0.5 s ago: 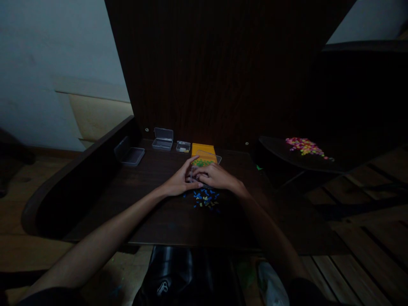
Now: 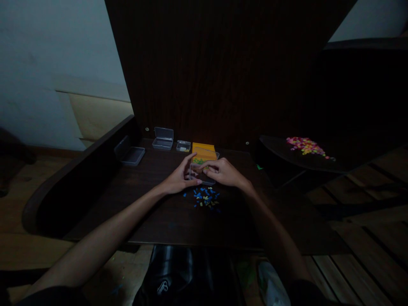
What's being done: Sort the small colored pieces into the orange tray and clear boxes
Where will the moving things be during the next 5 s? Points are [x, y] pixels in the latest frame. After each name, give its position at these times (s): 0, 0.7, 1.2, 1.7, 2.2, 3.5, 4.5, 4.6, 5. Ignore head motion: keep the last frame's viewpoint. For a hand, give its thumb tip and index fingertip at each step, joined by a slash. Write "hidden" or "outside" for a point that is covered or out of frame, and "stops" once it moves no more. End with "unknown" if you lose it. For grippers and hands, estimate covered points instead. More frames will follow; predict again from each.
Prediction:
clear hinged plastic box with dark red pieces: [201, 172] [195, 164] [196, 165] [196, 165] [197, 166] [199, 171] [205, 174] stops
left hand: [202, 182]/[198, 153] [198, 174]/[189, 147] [199, 174]/[190, 147] [199, 175]/[190, 148] [199, 175]/[191, 149] [201, 181]/[195, 153] [207, 188]/[202, 158] stops
right hand: [205, 172]/[199, 172] [199, 198]/[194, 199] [199, 196]/[193, 198] [200, 196]/[194, 196] [198, 199]/[192, 199] [202, 180]/[200, 179] [203, 177]/[201, 177] [203, 177]/[200, 176] [207, 176]/[201, 175]

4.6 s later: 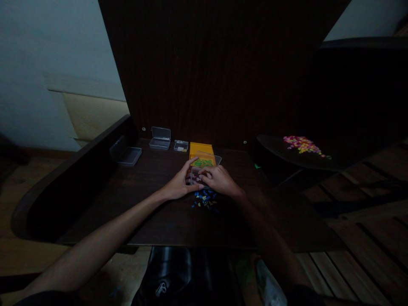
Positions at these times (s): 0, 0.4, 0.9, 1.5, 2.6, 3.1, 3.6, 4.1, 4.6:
clear hinged plastic box with dark red pieces: [203, 174] [202, 173] [199, 172] [196, 168] [198, 167] [200, 170] [201, 171] [200, 170] [198, 167]
left hand: [204, 188]/[200, 158] [202, 186]/[198, 157] [200, 183]/[195, 153] [198, 179]/[195, 157] [196, 178]/[188, 157] [198, 181]/[191, 158] [199, 181]/[193, 159] [198, 179]/[191, 158] [196, 178]/[190, 159]
right hand: [200, 177]/[198, 176] [205, 176]/[199, 175] [208, 173]/[202, 172] [209, 182]/[205, 181] [201, 186]/[200, 188] [205, 177]/[204, 180] [206, 176]/[203, 178] [205, 172]/[210, 184] [197, 194]/[194, 193]

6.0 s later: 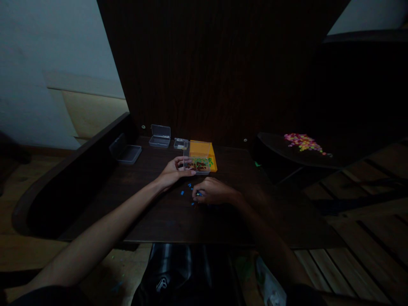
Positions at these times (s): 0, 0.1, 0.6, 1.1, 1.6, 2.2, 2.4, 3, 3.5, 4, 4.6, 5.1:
clear hinged plastic box with dark red pieces: [196, 164] [196, 164] [199, 168] [200, 170] stops
left hand: [195, 173]/[190, 159] [195, 173]/[190, 159] [197, 177]/[192, 161] [198, 180]/[194, 163] stops
right hand: [196, 200]/[195, 200] [196, 200]/[195, 200] [209, 175]/[209, 176] [208, 178]/[207, 180] [208, 176]/[205, 177] [208, 176]/[206, 176] [208, 177]/[205, 178] [208, 178]/[204, 177] [209, 178]/[206, 178] [209, 178]/[207, 178] [208, 179]/[208, 177] [209, 177]/[210, 176]

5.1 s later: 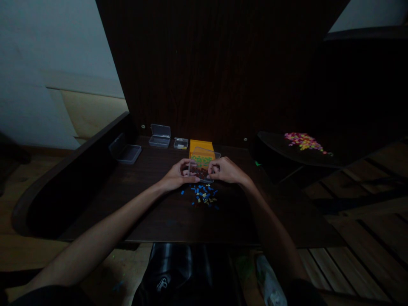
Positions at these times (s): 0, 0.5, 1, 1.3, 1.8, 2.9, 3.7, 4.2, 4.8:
right hand: [209, 177]/[210, 176] [197, 197]/[196, 194] [192, 202]/[189, 202] [197, 193]/[196, 192] [210, 178]/[208, 178] [208, 169]/[209, 173] [208, 164]/[205, 156] [210, 159]/[207, 157] [210, 156]/[204, 162]

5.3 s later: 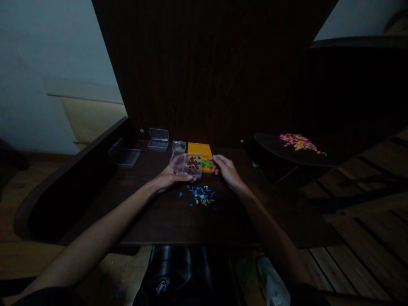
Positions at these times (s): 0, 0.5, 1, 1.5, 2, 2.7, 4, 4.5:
clear hinged plastic box with dark red pieces: [189, 166] [185, 160] [182, 171] [185, 172] stops
left hand: [191, 179]/[188, 155] [189, 173]/[182, 150] [186, 186]/[178, 161] [188, 188]/[182, 161] stops
right hand: [211, 157]/[208, 162] [202, 202]/[201, 203] [199, 203]/[198, 204] [204, 203]/[199, 200] [202, 203]/[198, 200] [201, 203]/[195, 204] [201, 205]/[200, 202] [205, 205]/[201, 201]

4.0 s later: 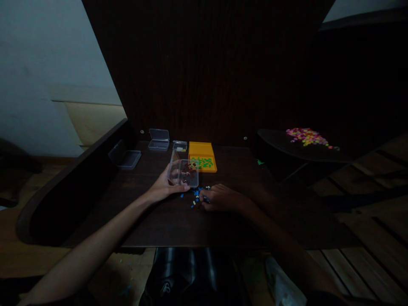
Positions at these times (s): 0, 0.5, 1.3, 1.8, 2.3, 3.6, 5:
right hand: [204, 206]/[202, 203] [207, 206]/[204, 201] [205, 205]/[203, 203] [207, 195]/[205, 193] [197, 177]/[197, 175] [194, 175]/[192, 173] [210, 202]/[206, 202]

